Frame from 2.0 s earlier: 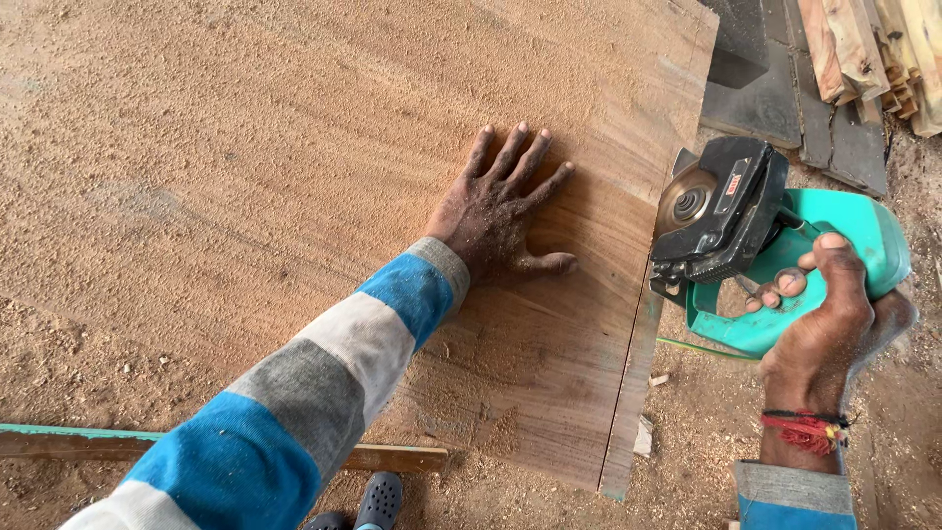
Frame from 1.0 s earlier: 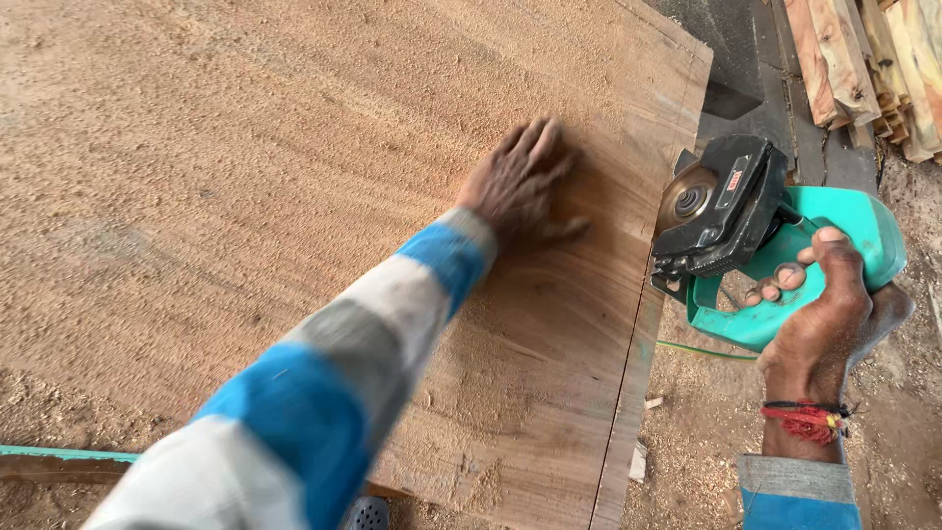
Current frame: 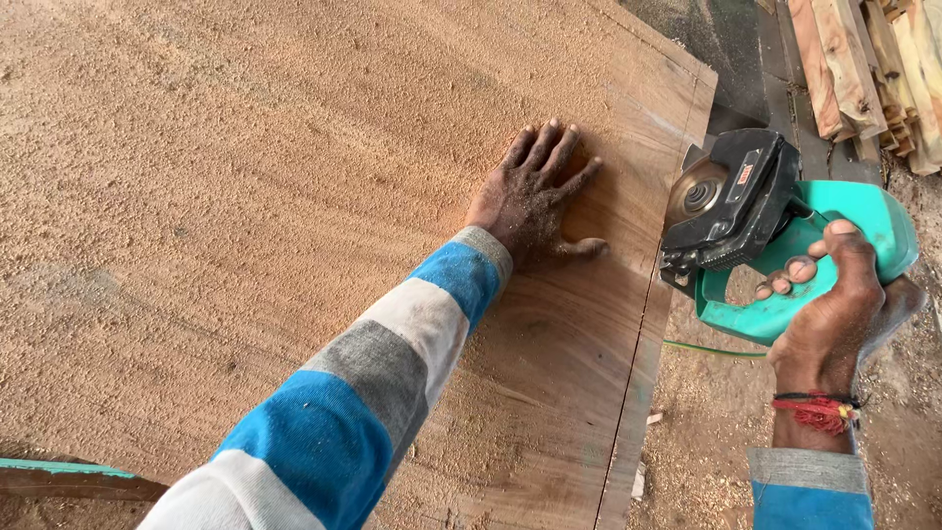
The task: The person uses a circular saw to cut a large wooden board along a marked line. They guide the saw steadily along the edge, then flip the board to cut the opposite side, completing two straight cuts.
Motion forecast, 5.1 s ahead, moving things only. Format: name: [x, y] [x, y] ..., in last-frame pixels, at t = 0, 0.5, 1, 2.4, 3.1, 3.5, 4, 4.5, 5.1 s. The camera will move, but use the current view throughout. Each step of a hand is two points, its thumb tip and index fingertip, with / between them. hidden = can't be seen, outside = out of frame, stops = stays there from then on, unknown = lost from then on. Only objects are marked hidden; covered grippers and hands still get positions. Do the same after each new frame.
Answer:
teal and black circular saw: [783, 236] [779, 215] [776, 196] [747, 124] [737, 105] [744, 92] [749, 92] [742, 88] [734, 81]
left hand: [605, 250]/[594, 154] [601, 247]/[593, 152] [596, 250]/[590, 152] [574, 234]/[567, 136] [570, 233]/[562, 137] [560, 233]/[561, 133] [553, 236]/[560, 138] [549, 234]/[558, 133] [545, 243]/[552, 141]
right hand: [840, 230]/[826, 259] [840, 205]/[820, 234] [828, 186]/[818, 218] [795, 116]/[785, 140] [782, 90]/[774, 116] [790, 83]/[782, 105] [798, 87]/[788, 107] [791, 84]/[781, 103] [782, 72]/[769, 91]

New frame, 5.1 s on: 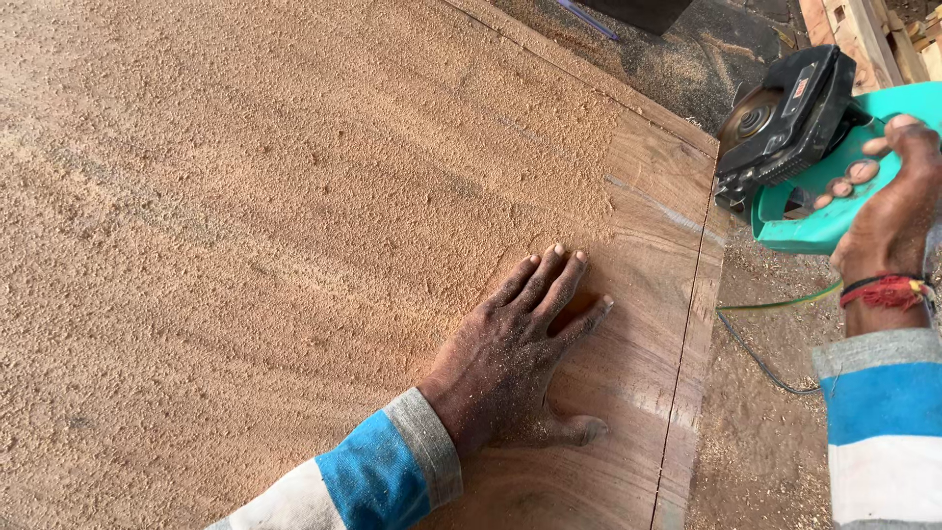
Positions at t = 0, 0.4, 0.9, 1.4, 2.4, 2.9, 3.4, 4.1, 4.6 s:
teal and black circular saw: [833, 147] [812, 141] [811, 151] [836, 224] [730, 114] [668, 102] [722, 172] stops
large wooden board: [272, 274] [272, 274] [272, 274] [272, 274] [272, 274] [272, 274] [272, 274] [261, 384] [316, 390]
left hand: [606, 436]/[603, 293] [602, 443]/[596, 300] [615, 443]/[608, 312] [630, 369]/[597, 260] [641, 257]/[590, 180] [603, 226]/[550, 164] [645, 449]/[585, 462] outside outside
right hand: [902, 132]/[882, 152] [873, 124]/[854, 141] [866, 126]/[851, 140] [836, 198]/[845, 213] [806, 98]/[797, 105] [729, 96]/[710, 89] [701, 254]/[693, 241] [596, 315]/[592, 308] [603, 322]/[597, 286]

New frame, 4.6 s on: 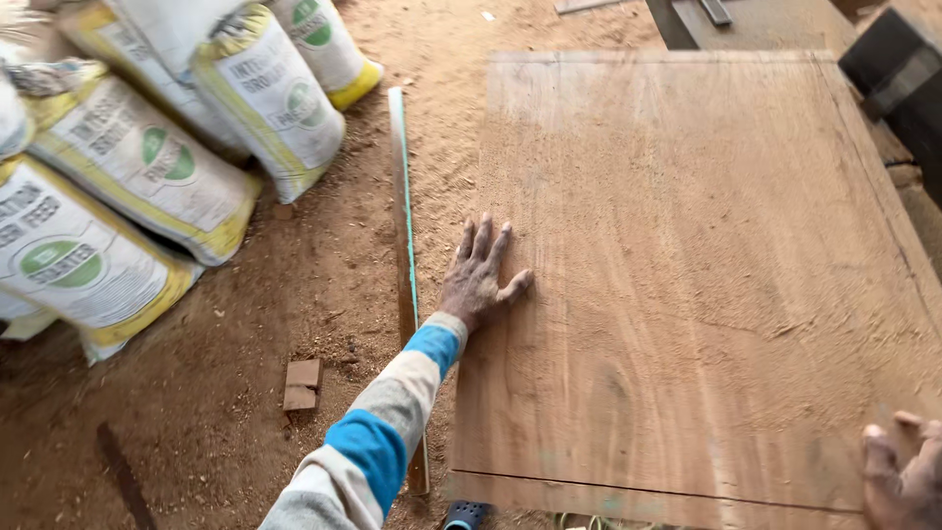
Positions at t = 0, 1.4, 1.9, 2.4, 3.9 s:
large wooden board: [677, 258] [623, 255] [656, 265] [704, 229] [587, 283]
white and blue pen: outside outside outside hidden [871, 435]
left hand: [533, 272]/[505, 219] [525, 318]/[474, 298] [476, 356]/[477, 330] [556, 278]/[524, 287] [582, 524]/[569, 523]
right hand: [866, 428]/[903, 423] outside outside [839, 367]/[841, 369] [799, 420]/[816, 398]

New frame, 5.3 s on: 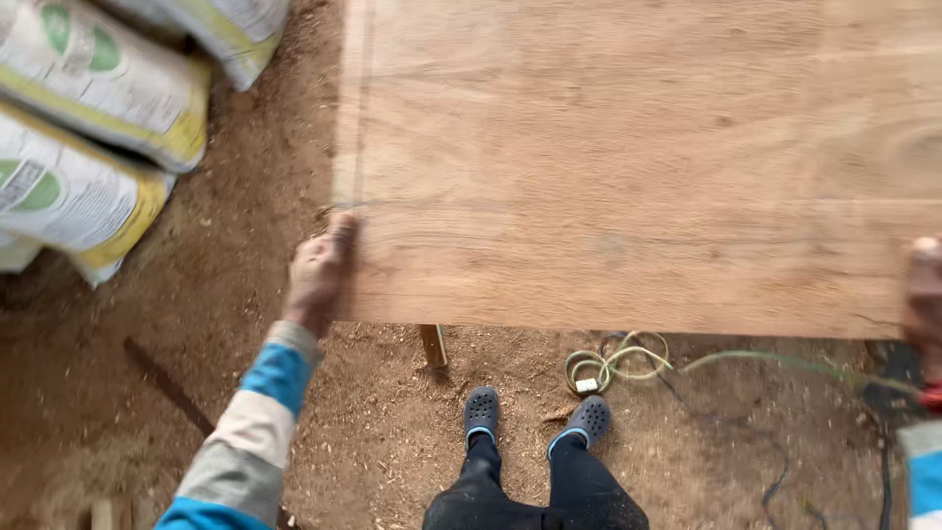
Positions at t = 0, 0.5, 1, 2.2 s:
large wooden board: [640, 125] [631, 131] [638, 110] [530, 176]
left hand: [346, 223]/[370, 244] [450, 289]/[472, 294] [496, 298]/[502, 298] [362, 274]/[379, 197]

